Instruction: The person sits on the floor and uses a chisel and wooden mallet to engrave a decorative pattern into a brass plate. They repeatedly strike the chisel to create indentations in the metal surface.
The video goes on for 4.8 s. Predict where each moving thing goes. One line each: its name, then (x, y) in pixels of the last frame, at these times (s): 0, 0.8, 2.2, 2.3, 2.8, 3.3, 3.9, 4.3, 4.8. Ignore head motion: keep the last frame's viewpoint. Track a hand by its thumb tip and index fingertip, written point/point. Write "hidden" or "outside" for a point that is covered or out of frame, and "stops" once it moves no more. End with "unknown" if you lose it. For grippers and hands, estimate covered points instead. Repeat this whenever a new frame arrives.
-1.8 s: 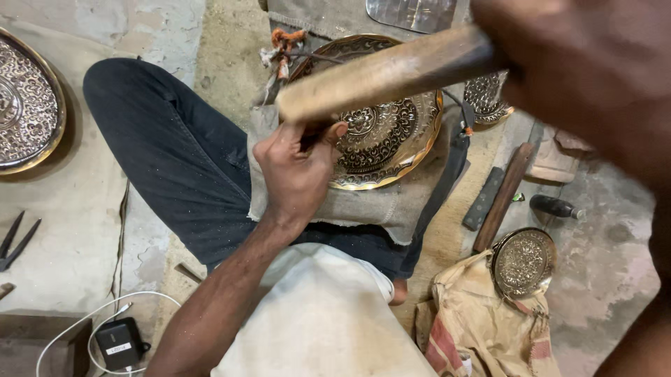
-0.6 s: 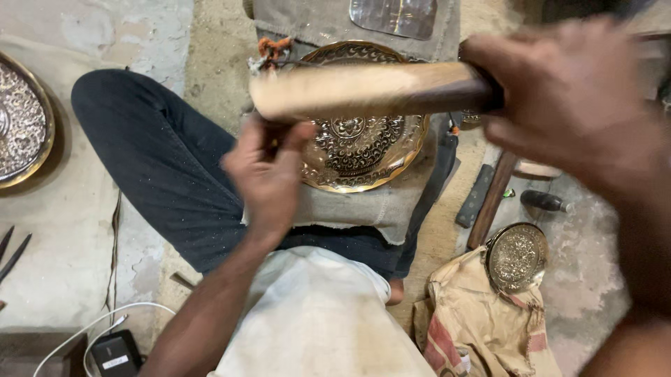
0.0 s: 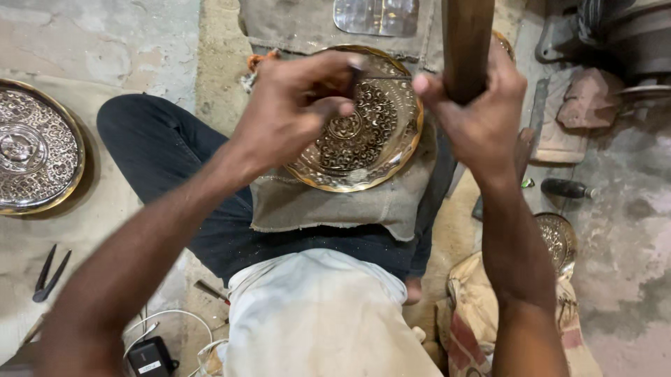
wooden mallet stick: (468, 37) (413, 194) (471, 226) (422, 186) (413, 176) (468, 188) (413, 127) (431, 123) (405, 111)
dark steel punch chisel: (351, 80) (394, 135) (389, 119) (388, 117) (380, 108) (375, 100) (356, 81) (344, 80) (330, 83)
left hand: (350, 103)/(368, 65) (352, 109)/(375, 105) (363, 114)/(393, 106) (364, 114)/(394, 104) (350, 107)/(396, 103) (344, 106)/(381, 95) (337, 94)/(363, 73) (332, 96)/(335, 79) (324, 98)/(323, 87)
right hand: (416, 86)/(448, 70) (384, 249)/(389, 239) (397, 255)/(402, 243) (404, 254)/(408, 240) (399, 246)/(404, 229) (412, 236)/(420, 212) (422, 211)/(428, 193) (417, 188)/(429, 181) (436, 169)/(457, 149)

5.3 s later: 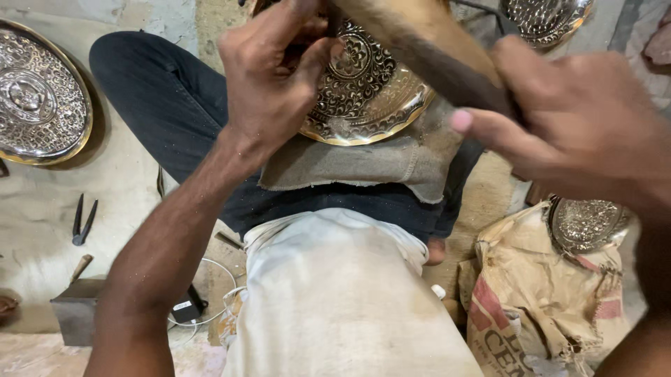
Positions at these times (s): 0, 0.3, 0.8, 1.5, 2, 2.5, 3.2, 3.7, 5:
wooden mallet stick: (425, 47) (472, 43) (425, 26) (478, 19) (489, 4) outside outside outside outside
dark steel punch chisel: (331, 23) (323, 22) (315, 29) (310, 77) (154, 178) hidden hidden hidden (189, 208)
left hand: (325, 34)/(333, 2) (324, 40)/outside (326, 43)/(314, 11) (332, 99)/(323, 58) (161, 178)/(143, 157) (249, 236)/(234, 244) (247, 225)/(243, 222) (260, 225)/(251, 220) (118, 198)/(110, 188)
right hand: (462, 114)/(491, 85) (471, 116)/(513, 87) (463, 117)/(502, 77) (429, 79)/(463, 37) (428, 68)/(464, 21) (447, 59)/(484, 35) (434, 52)/(466, 19) (428, 49)/outside (434, 49)/outside

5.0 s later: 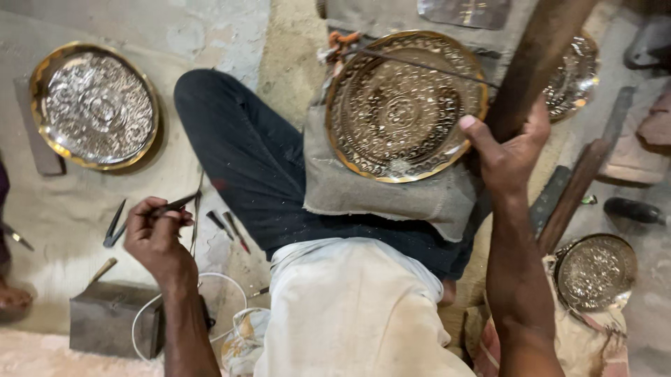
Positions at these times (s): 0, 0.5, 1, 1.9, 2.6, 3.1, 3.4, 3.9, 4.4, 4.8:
wooden mallet stick: (537, 58) (547, 98) (538, 214) (508, 230) (518, 233) (509, 241) (521, 229) outside (549, 102) (473, 88)
engraving chisel with red tip: (173, 205) (343, 261) (200, 172) (162, 196) (220, 228) (214, 219) (221, 168) (379, 114) (402, 109) (405, 127)
left hand: (170, 208)/(164, 198) (334, 274)/(347, 246) (223, 195)/(213, 163) (184, 207)/(172, 190) (245, 236)/(241, 222) (227, 210)/(214, 205) (235, 171)/(211, 139) (396, 155)/(392, 108) (409, 141)/(419, 87) (400, 148)/(417, 100)
right hand: (467, 118)/(506, 83) (494, 154)/(530, 133) (501, 222)/(534, 228) (519, 149)/(525, 129) (518, 188)/(563, 165) (501, 186)/(536, 150) (491, 230)/(536, 225) (579, 241)/(623, 219) (523, 199)/(591, 144) (512, 188)/(555, 116)

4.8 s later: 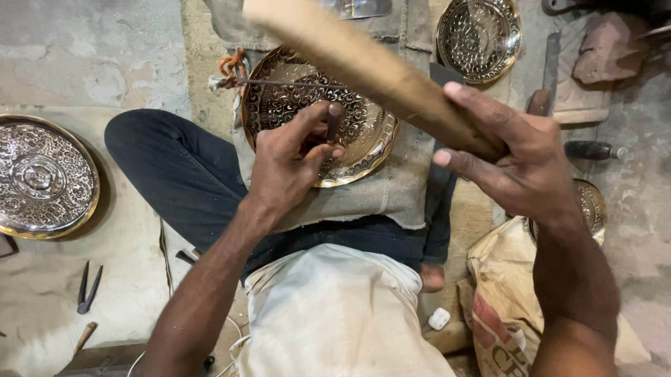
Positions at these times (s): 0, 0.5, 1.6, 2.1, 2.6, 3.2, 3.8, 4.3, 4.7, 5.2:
wooden mallet stick: (377, 75) (365, 54) (367, 92) (358, 79) (374, 98) (362, 38) (387, 39) (374, 39) (340, 46) (352, 55)
engraving chisel with red tip: (332, 126) (334, 121) (334, 127) (336, 124) (293, 112) (314, 122) (316, 121) (317, 120) (320, 119) (323, 119)
left hand: (335, 146)/(335, 98) (340, 147)/(327, 99) (335, 144)/(332, 108) (324, 144)/(332, 104) (310, 133)/(287, 88) (312, 137)/(312, 103) (311, 138)/(312, 101) (314, 138)/(316, 101) (315, 138)/(316, 99) (308, 138)/(316, 96)
right hand: (440, 162)/(456, 86) (418, 131)/(425, 60) (434, 159)/(434, 96) (435, 163)/(436, 99) (448, 180)/(460, 118) (404, 121)/(409, 51) (414, 115)/(422, 38) (416, 126)/(423, 59) (419, 126)/(424, 69) (423, 135)/(430, 74)

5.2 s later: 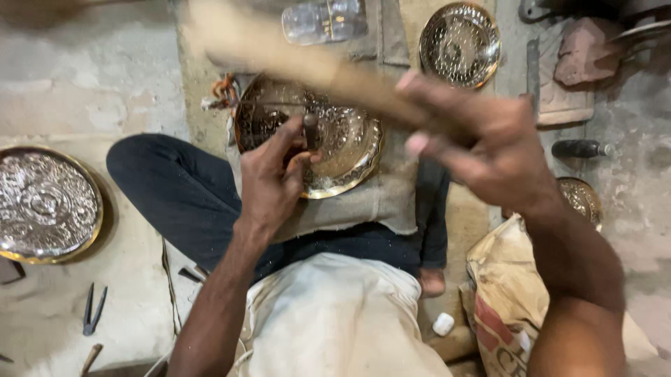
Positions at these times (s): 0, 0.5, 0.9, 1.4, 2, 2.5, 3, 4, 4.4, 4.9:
wooden mallet stick: (330, 75) (333, 78) (332, 111) (335, 138) (310, 116) (312, 118) (305, 85) (316, 75) (300, 71) (308, 80)
engraving chisel with red tip: (311, 134) (311, 136) (312, 140) (307, 154) (299, 145) (302, 144) (302, 134) (304, 129) stops
left hand: (299, 153)/(303, 113) (307, 151)/(306, 112) (306, 147)/(314, 125) (298, 158)/(314, 139) (295, 145)/(294, 128) (291, 149)/(298, 135) (294, 153)/(292, 112) (305, 139)/(298, 105) (301, 140)/(291, 104) (296, 141)/(292, 106)
right hand: (403, 144)/(403, 88) (405, 150)/(404, 98) (403, 169)/(396, 113) (412, 185)/(403, 132) (394, 129)/(388, 77) (385, 138)/(369, 85) (396, 147)/(384, 94) (413, 160)/(428, 89) (379, 132)/(378, 72) (385, 144)/(386, 84)

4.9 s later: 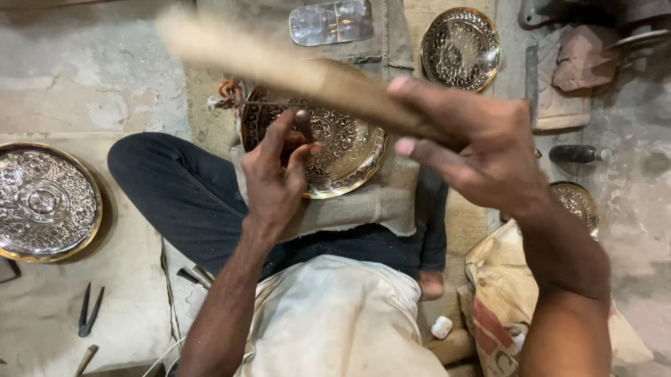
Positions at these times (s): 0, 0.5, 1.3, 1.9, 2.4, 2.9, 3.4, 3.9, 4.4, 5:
wooden mallet stick: (315, 82) (321, 83) (368, 64) (318, 90) (341, 72) (362, 78) (360, 95) (364, 91) (439, 98) (386, 91)
engraving chisel with red tip: (305, 129) (308, 129) (310, 131) (307, 131) (329, 127) (335, 122) (330, 121) (340, 122) (349, 117) (350, 119)
left hand: (299, 142)/(296, 107) (299, 143)/(299, 106) (296, 147)/(301, 108) (303, 142)/(303, 114) (314, 138)/(331, 103) (318, 134)/(335, 101) (320, 135)/(339, 104) (320, 130)/(346, 106) (330, 134)/(348, 101) (323, 136)/(348, 99)
right hand: (390, 145)/(391, 86) (399, 146)/(400, 92) (404, 150)/(414, 96) (407, 161)/(410, 108) (418, 164)/(445, 102) (420, 155)/(446, 100) (422, 164)/(435, 112) (425, 154)/(440, 117) (443, 161)/(478, 111) (430, 173)/(451, 117)

